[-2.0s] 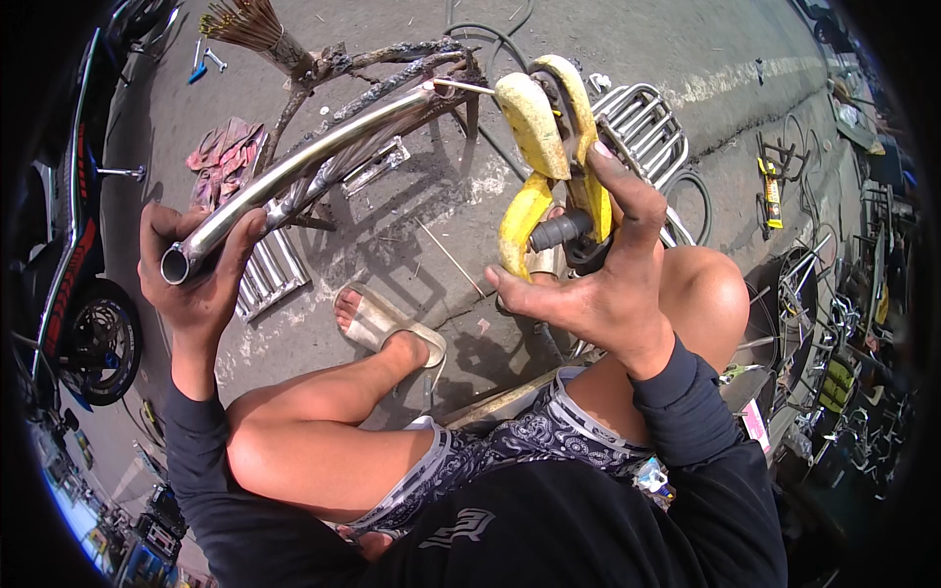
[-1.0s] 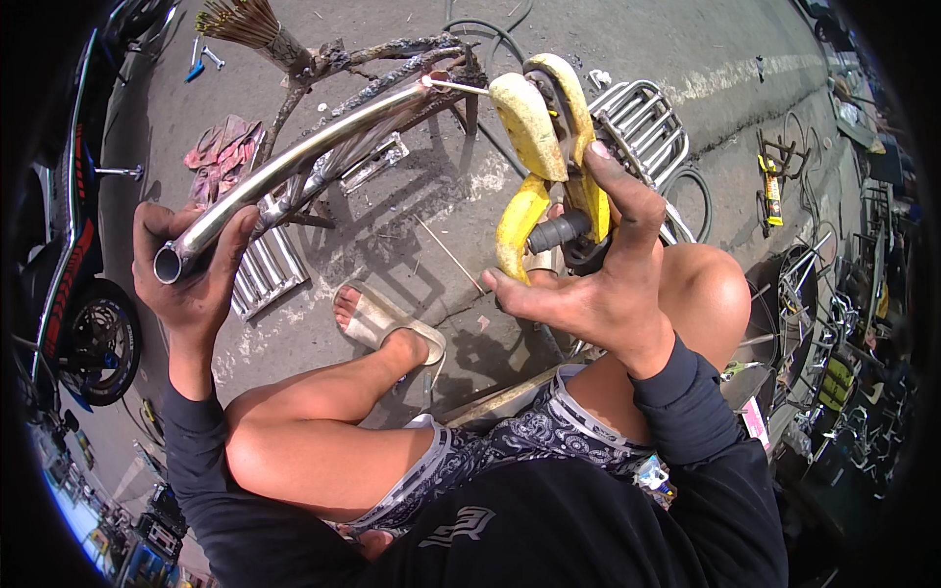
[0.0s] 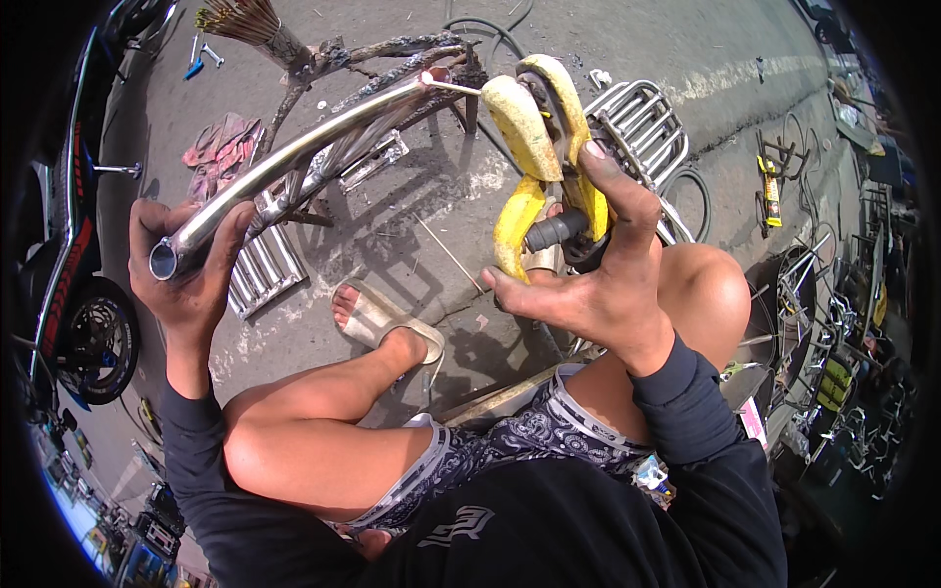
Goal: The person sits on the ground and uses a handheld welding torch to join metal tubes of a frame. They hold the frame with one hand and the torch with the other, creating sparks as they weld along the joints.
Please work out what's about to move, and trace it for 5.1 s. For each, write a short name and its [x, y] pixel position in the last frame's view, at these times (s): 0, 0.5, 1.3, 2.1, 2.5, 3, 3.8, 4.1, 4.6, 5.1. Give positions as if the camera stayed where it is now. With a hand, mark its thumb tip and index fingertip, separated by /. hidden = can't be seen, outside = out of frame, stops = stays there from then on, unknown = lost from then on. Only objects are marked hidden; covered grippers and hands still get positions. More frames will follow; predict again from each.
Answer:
steel tube rack frame: [309, 159] [309, 160] [308, 160] [306, 158] [303, 150] [254, 171] [336, 119] [346, 126] [332, 123] [340, 128]
yellow welding electrode holder: [545, 169] [543, 167] [542, 167] [563, 156] [585, 147] [637, 121] [727, 139] [725, 136] [711, 134] [706, 124]
left hand: [239, 212]/[192, 222] [242, 210]/[195, 222] [240, 209]/[192, 222] [238, 205]/[190, 221] [232, 196]/[190, 206] [244, 208]/[243, 146] [439, 149]/[379, 97] [319, 75]/[295, 70] [295, 86]/[274, 85] [322, 76]/[313, 50]
right hand: [496, 273]/[588, 149] [494, 271]/[580, 145] [495, 270]/[577, 145] [499, 257]/[604, 132] [511, 245]/[629, 120] [535, 215]/[683, 95] [628, 200]/[753, 112] [629, 196]/[750, 105] [615, 201]/[734, 103] [602, 186]/[727, 91]

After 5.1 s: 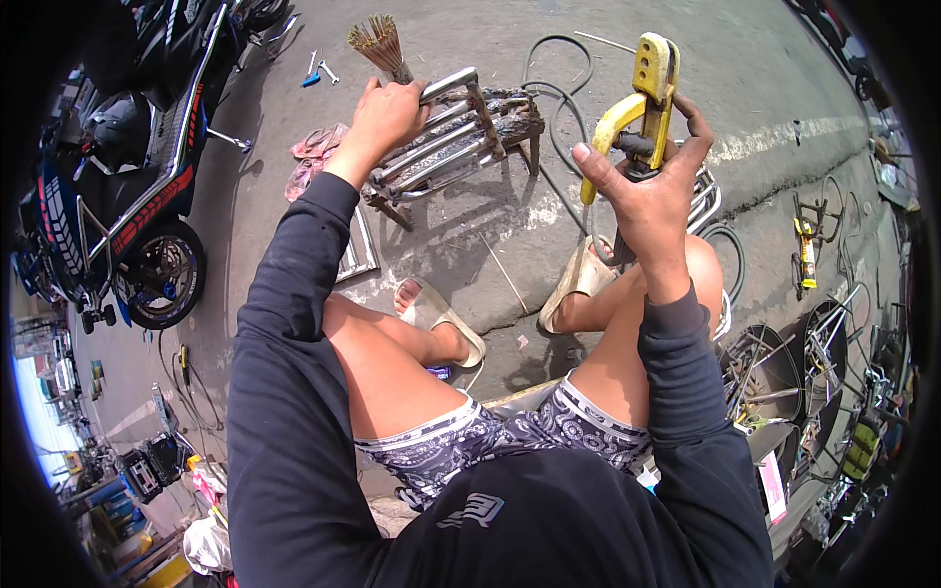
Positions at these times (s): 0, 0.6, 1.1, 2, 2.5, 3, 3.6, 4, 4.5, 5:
steel tube rack frame: [435, 143] [437, 163] [424, 120] [415, 135] [421, 153] [418, 157] stops
yellow welding electrode holder: [644, 119] [663, 127] [658, 127] [579, 150] [571, 155] stops
left hand: [428, 103]/[423, 84] [427, 133]/[409, 135] [378, 94]/[355, 115] [337, 146]/[335, 117] [339, 189]/[324, 166] [337, 191]/[319, 175] [335, 192]/[319, 176] [327, 192]/[314, 162] [328, 190]/[314, 173] [325, 189]/[307, 174]
right hand: [577, 154]/[667, 102] [599, 151]/[689, 109] [592, 149]/[684, 107] [536, 206]/[603, 136] [532, 219]/[594, 144] [533, 225]/[589, 146] stops

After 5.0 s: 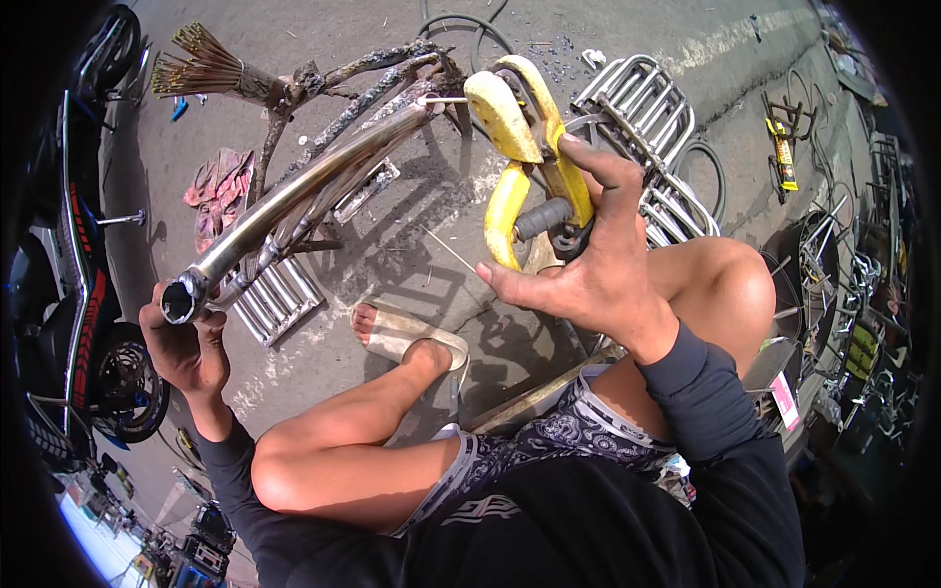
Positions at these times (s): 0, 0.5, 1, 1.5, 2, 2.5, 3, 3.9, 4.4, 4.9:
steel tube rack frame: [298, 204] [296, 205] [294, 204] [291, 203] [291, 201] [291, 201] [292, 198] [290, 193] [275, 182] [165, 334]
yellow welding electrode holder: [531, 159] [525, 159] [528, 158] [521, 162] [527, 158] [517, 160] [515, 160] [561, 131] [608, 101] [714, 127]
left hand: [212, 312]/[184, 303] [209, 316]/[179, 289] [208, 310]/[179, 301] [199, 310]/[167, 286] [201, 310]/[174, 293] [201, 309]/[174, 291] [200, 308]/[172, 286] [189, 300]/[172, 284] [178, 257]/[174, 227] [143, 352]/[133, 338]
right hand: [497, 265]/[568, 141] [491, 264]/[564, 139] [494, 263]/[570, 139] [483, 268]/[557, 141] [492, 263]/[568, 137] [486, 268]/[556, 141] [483, 269]/[554, 142] [493, 239]/[593, 120] [521, 207]/[648, 96] [629, 172]/[749, 96]

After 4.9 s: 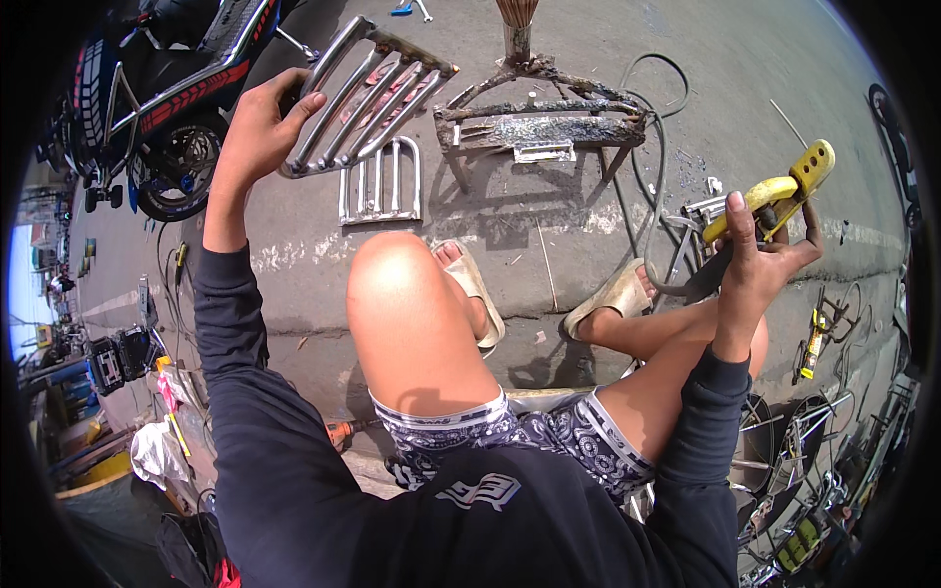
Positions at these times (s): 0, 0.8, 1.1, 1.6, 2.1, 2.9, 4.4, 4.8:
steel tube rack frame: [365, 103] [378, 177] stops
yellow welding electrode holder: [772, 198] [703, 151] [682, 142] [704, 145] [739, 133] [873, 224] [638, 182] [638, 182]
steel tube rack frame: [740, 188] [740, 188] [740, 188] [740, 188] [740, 188] [740, 188] [721, 246] [741, 194]
left hand: [325, 99]/[317, 88] [325, 189]/[333, 181] [377, 184]/[360, 184] [396, 183]/[371, 185] [399, 195]/[379, 192] [546, 259]/[542, 224] [513, 280]/[512, 224] [539, 279]/[537, 228]
right hand: [730, 193]/[795, 200] [665, 163]/[742, 156] [647, 159]/[724, 143] [660, 162]/[742, 151] [684, 146]/[737, 143] [811, 189]/[846, 202] [726, 269]/[727, 284] [743, 223]/[748, 229]

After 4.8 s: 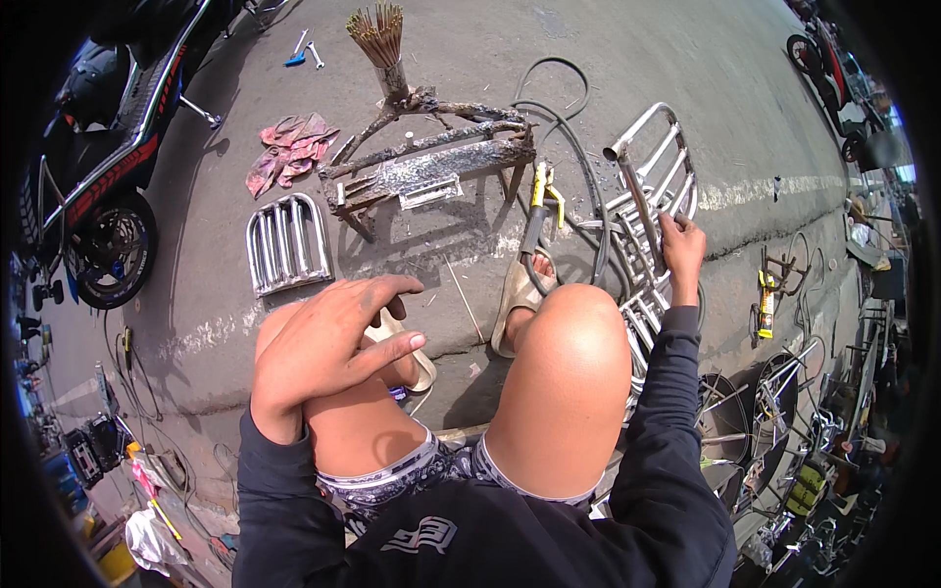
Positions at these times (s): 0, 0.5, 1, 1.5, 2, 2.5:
steel tube rack frame: [654, 184] [427, 144] [437, 134] [431, 144] stops
left hand: [420, 342]/[412, 287] [286, 404]/[285, 396] [379, 482]/[386, 473] [381, 480]/[387, 468] [389, 485]/[400, 478] [375, 489]/[375, 479]
right hand: [660, 214]/[668, 217] [466, 150]/[484, 144] [482, 144]/[481, 116] [359, 161]/[332, 119] [355, 239]/[323, 190] [342, 255]/[311, 211]

